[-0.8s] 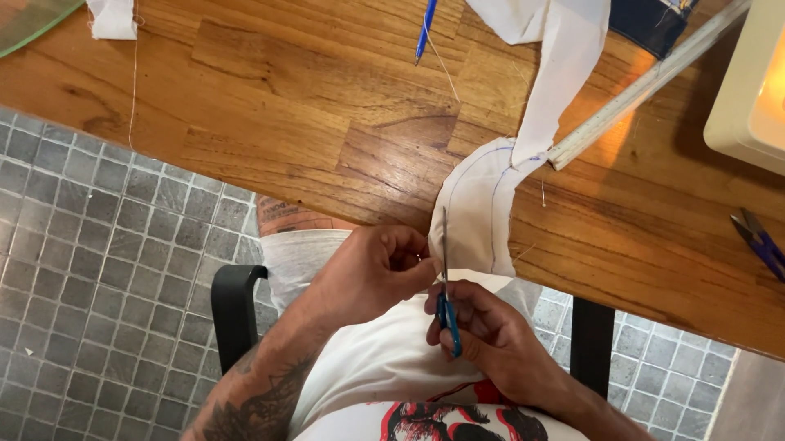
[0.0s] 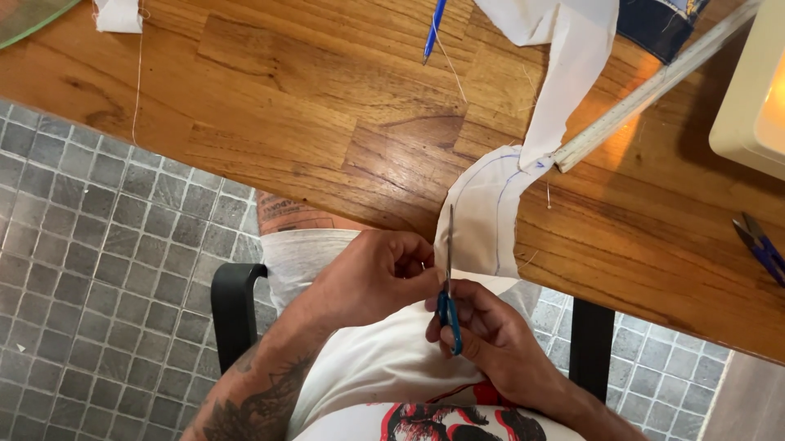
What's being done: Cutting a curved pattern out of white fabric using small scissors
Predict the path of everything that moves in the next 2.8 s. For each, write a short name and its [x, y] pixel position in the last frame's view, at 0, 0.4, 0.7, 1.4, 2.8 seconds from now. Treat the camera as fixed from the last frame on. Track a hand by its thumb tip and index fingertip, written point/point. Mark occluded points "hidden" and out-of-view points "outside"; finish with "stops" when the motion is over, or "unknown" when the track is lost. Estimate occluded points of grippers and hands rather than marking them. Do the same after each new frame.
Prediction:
small blue-handled scissors: [448, 289] [452, 299] [473, 314] [552, 154] [437, 144]
white fabric with blue curved outline: [481, 220] [487, 226] [507, 230] [567, 62] [496, 110]
left hand: [437, 278]/[418, 295] [445, 279]/[439, 285] [488, 187]/[482, 196] outside [421, 87]/[413, 63]
right hand: [445, 332]/[433, 301] [452, 341]/[443, 301] [472, 362]/[462, 318] [596, 206]/[533, 138] [439, 173]/[426, 150]

